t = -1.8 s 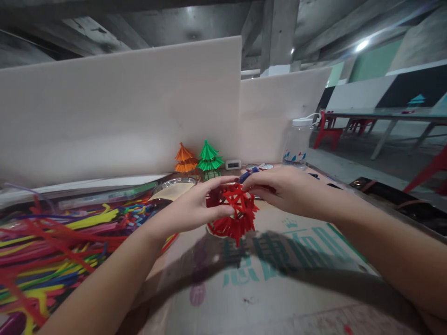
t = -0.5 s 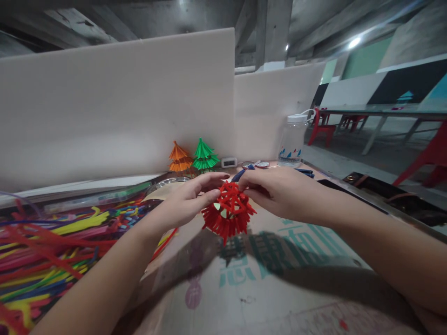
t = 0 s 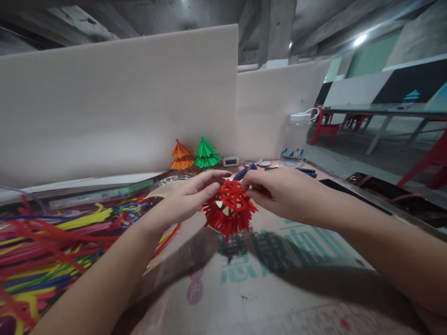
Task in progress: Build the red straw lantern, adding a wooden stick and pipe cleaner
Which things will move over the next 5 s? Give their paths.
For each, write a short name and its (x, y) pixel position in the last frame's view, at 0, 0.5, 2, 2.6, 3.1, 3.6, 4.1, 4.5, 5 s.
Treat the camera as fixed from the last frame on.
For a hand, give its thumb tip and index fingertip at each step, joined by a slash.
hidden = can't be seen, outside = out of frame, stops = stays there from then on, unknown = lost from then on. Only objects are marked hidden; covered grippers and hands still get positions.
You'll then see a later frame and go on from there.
red straw lantern: (228, 208) (229, 208) (227, 207) (227, 208) (224, 207) (220, 204) (219, 208) stops
red pipe cleaner piece: (232, 184) (232, 183) (232, 183) (234, 185) (232, 184) (227, 181) (239, 186) (245, 183) (240, 178)
left hand: (225, 183)/(233, 177) (226, 187)/(233, 176) (214, 192)/(229, 193) (212, 191)/(230, 193) (212, 191)/(226, 191) (210, 176)/(213, 174) (236, 192)/(238, 188) (240, 198)/(248, 186) (234, 185)/(232, 193)
right hand: (250, 190)/(247, 193) (250, 190)/(247, 195) (249, 193)/(249, 199) (248, 194)/(252, 199) (246, 194)/(249, 199) (249, 187)/(256, 191) (250, 190)/(246, 197) (253, 180)/(252, 191) (256, 170)/(252, 171)

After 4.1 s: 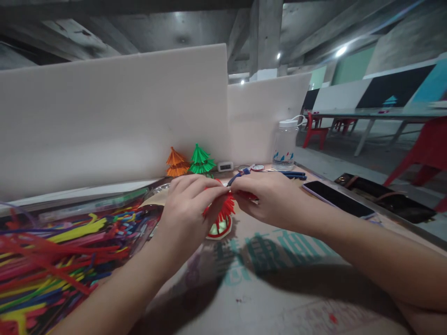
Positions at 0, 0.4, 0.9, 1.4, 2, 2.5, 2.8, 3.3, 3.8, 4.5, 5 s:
red straw lantern: (221, 216) (221, 216) (221, 216) (221, 216) (221, 216) (221, 216) (221, 216) (221, 216) (221, 216) (215, 203) (211, 207)
red pipe cleaner piece: (230, 191) (235, 188) (230, 183) (223, 170) (209, 158) (241, 193) (230, 192) (194, 167) hidden hidden hidden
scissors with red and yellow handles: hidden hidden hidden hidden (269, 198) (265, 211) (262, 223) (275, 190) (273, 227) stops
blue hot glue gun: (240, 174) (240, 174) (240, 174) (240, 174) (240, 174) (240, 174) (240, 174) (240, 174) (240, 174) (240, 174) (235, 160)
left hand: (227, 197)/(229, 192) (231, 202)/(238, 191) (225, 190)/(224, 197) (212, 179)/(212, 185) (201, 168)/(201, 178) (228, 202)/(234, 208) (227, 202)/(234, 209) (196, 173)/(198, 170) (182, 193)/(185, 190) (213, 225)/(211, 216) (209, 230)/(210, 216)
right hand: (240, 194)/(238, 201) (242, 185)/(242, 195) (245, 175)/(242, 176) unknown

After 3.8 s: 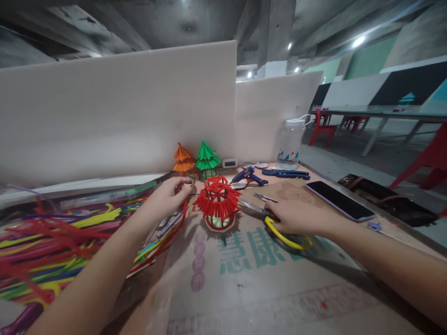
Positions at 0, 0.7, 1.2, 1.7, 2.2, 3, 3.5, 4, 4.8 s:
red straw lantern: (219, 204) (221, 200) (218, 203) (211, 200) stops
blue hot glue gun: (247, 175) (247, 175) (246, 165) (217, 136) (234, 159) (224, 167) (222, 166) (219, 163) (231, 157)
left hand: (190, 189)/(192, 185) (218, 219)/(216, 210) (214, 223)/(215, 210) (200, 215)/(203, 207) stops
right hand: (269, 224)/(268, 216) (254, 181)/(254, 173) (250, 178)/(252, 179) (246, 180)/(244, 181) (248, 193)/(252, 196) (240, 200)/(247, 196) (240, 200)/(248, 196) (237, 198)/(246, 195) (251, 187)/(257, 193)

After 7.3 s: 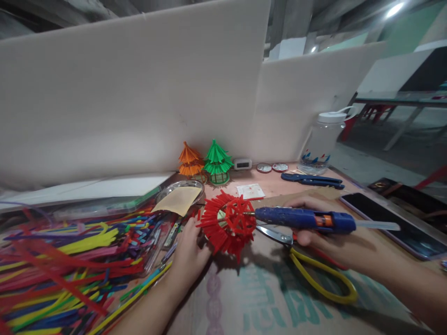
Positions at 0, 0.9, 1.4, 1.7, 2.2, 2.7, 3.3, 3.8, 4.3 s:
blue hot glue gun: (305, 220) (311, 214) (306, 211) (302, 212) (303, 216) (304, 215) (304, 215) (306, 205) (309, 195)
right hand: (285, 232)/(281, 218) (292, 226)/(285, 217) (289, 220)/(283, 210) (286, 220)/(280, 210) (286, 227)/(281, 208) (285, 225)/(281, 207) (284, 225)/(283, 211) unknown

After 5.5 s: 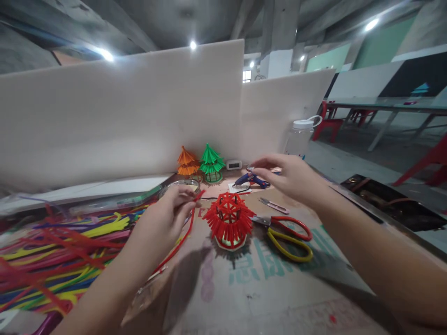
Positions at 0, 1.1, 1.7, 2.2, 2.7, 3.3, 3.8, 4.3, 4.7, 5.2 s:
red straw lantern: (229, 221) (230, 219) (232, 219) (233, 219) (235, 219) (239, 223) (239, 224) (239, 225) (237, 221) (227, 223)
red pipe cleaner piece: (198, 196) (236, 187) (233, 192) (230, 195) (231, 194) (232, 199) (231, 199) (232, 200) (232, 198) (225, 198)
left hand: (192, 205)/(194, 199) (212, 206)/(212, 203) (223, 214)/(224, 220) (224, 212)/(224, 224) (227, 212)/(226, 220) (223, 213)/(231, 222) (223, 215)/(232, 223) (230, 211)/(230, 226) (225, 206)/(222, 221) (215, 196)/(211, 209)
right hand: (254, 170)/(250, 170) (248, 183)/(244, 187) (246, 189)/(242, 194) (243, 196)/(238, 200) (245, 196)/(242, 200) (245, 203)/(237, 205) (245, 205)/(239, 210) (246, 209)/(242, 216) (253, 198)/(249, 202) (236, 211)/(234, 217)

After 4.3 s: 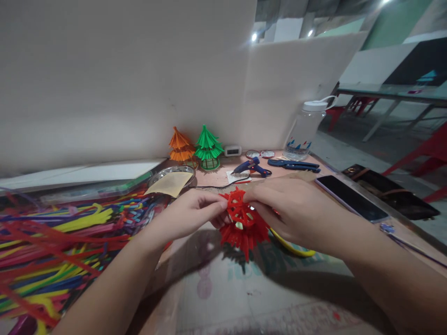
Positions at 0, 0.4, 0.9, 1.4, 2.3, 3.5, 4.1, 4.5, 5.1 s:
red straw lantern: (242, 221) (240, 216) (228, 217) (235, 215) (236, 217) (234, 219) (235, 221) (233, 219) (241, 230)
red pipe cleaner piece: (235, 194) (234, 190) (226, 189) (232, 188) (232, 192) (230, 193) (231, 195) (231, 192) (233, 197)
left hand: (233, 206)/(232, 223) (226, 200)/(223, 217) (215, 188)/(209, 202) (222, 199)/(226, 197) (225, 207)/(229, 211) (228, 208)/(235, 191) (230, 211)/(236, 194) (223, 197)/(229, 186) (225, 206)/(236, 206)
right hand: (253, 205)/(248, 212) (260, 191)/(254, 194) (239, 205)/(236, 211) (243, 202)/(234, 209) (238, 212)/(233, 218) (244, 213)/(237, 221) (242, 216)/(236, 223) (240, 209)/(236, 216) (240, 210)/(235, 217)

